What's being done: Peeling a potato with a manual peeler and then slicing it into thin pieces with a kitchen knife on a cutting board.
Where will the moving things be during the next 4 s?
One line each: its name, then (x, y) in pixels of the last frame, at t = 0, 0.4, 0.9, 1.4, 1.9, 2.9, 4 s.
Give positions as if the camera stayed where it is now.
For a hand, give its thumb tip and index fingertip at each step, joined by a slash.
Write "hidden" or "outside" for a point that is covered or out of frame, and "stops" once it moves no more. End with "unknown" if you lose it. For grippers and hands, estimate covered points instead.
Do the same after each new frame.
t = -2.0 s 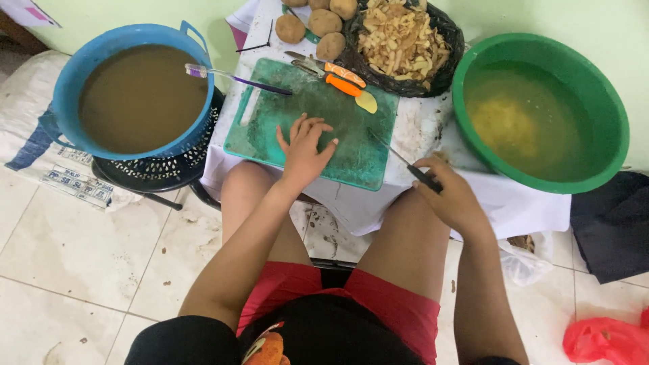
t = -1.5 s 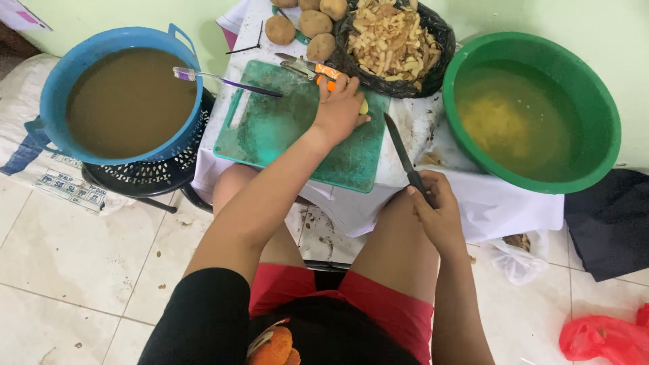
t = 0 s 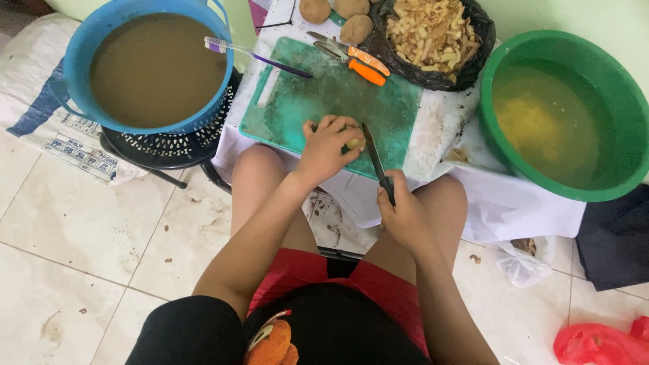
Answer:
black-handled kitchen knife: (379, 170) (376, 165) (370, 149) (374, 158) (367, 157) (371, 161) (371, 161)
right hand: (381, 189)/(382, 178) (379, 181)/(379, 159) (373, 173)/(371, 149) (378, 179)/(376, 156) stops

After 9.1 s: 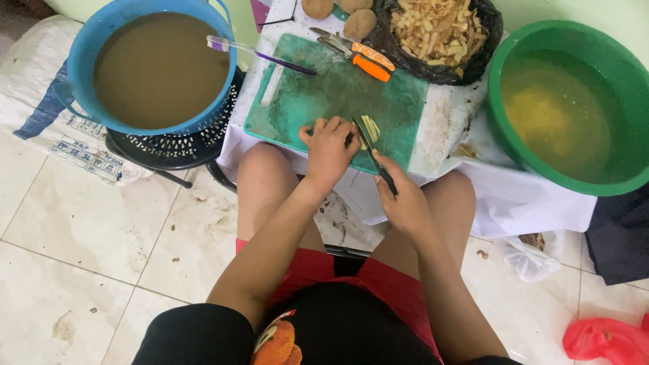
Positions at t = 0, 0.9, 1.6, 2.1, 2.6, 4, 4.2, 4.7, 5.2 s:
right hand: (378, 177)/(374, 153) (384, 177)/(376, 154) (379, 186)/(374, 161) (378, 177)/(372, 155) (379, 185)/(373, 161) (381, 191)/(376, 164) (381, 178)/(377, 154) (376, 179)/(371, 156) (378, 186)/(372, 162)

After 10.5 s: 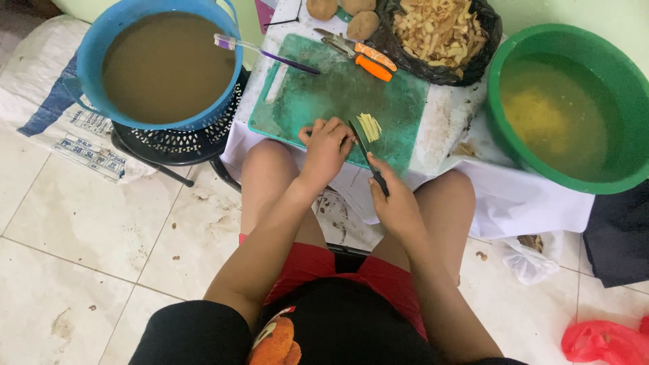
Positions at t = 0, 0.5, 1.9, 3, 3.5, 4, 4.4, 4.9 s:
black-handled kitchen knife: (369, 158) (376, 158) (374, 165) (387, 164) (408, 188) (418, 157) (406, 154) (537, 115)
peeled yellow potato slice: (368, 128) (369, 128) (369, 128) (370, 126) (370, 130) (371, 128) (369, 123) (527, 53)
left hand: (351, 137)/(351, 141) (351, 138)/(350, 141) (349, 127)/(351, 130) (367, 142)/(368, 138) (361, 136)/(364, 133) (361, 136)/(362, 132) (359, 133)/(362, 128) (353, 135)/(349, 138)
right hand: (372, 180)/(368, 156) (378, 180)/(377, 155) (380, 183)/(375, 159) (390, 185)/(385, 169) (409, 203)/(404, 181) (431, 163)/(418, 150) (418, 156)/(405, 147) (552, 128)/(550, 118)

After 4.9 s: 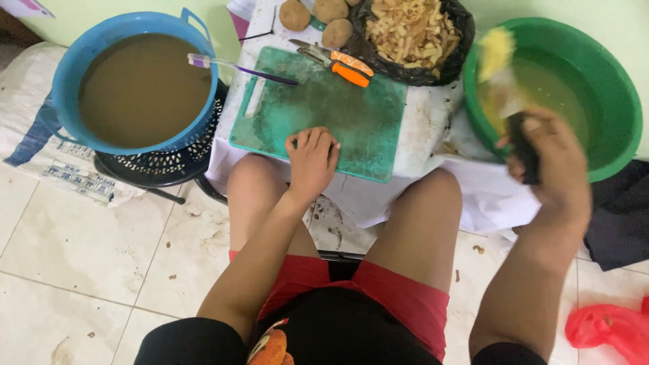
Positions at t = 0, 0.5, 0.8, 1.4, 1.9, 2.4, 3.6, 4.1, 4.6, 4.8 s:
black-handled kitchen knife: (512, 112) (515, 122) (545, 124) (420, 124) (420, 133) (414, 137) stops
peeled yellow potato slice: (495, 53) (493, 94) hidden hidden hidden hidden hidden hidden hidden hidden
purple and white toothbrush: (242, 69) (242, 69) (242, 69) (242, 69) (242, 69) (242, 69) (240, 66) (226, 67) (176, 115) (177, 100)
wet unpeeled potato: hidden hidden hidden hidden hidden hidden (139, 85) (141, 94) (144, 95) (152, 98)
left hand: (335, 143)/(332, 146) (337, 144)/(334, 146) (337, 144)/(334, 147) (320, 141)/(317, 132) (173, 88)/(137, 72) (168, 111)/(176, 86) (123, 71)/(144, 66) (105, 73)/(138, 78) (110, 77)/(133, 81) (119, 77)/(139, 78)
right hand: (528, 123)/(526, 113) (526, 120)/(519, 132) (550, 134)/(555, 128) (427, 147)/(430, 131) (418, 158)/(424, 137) (406, 163)/(418, 146) (250, 89)/(255, 62) (236, 89)/(236, 83) (189, 141)/(183, 132) (184, 126)/(180, 117)

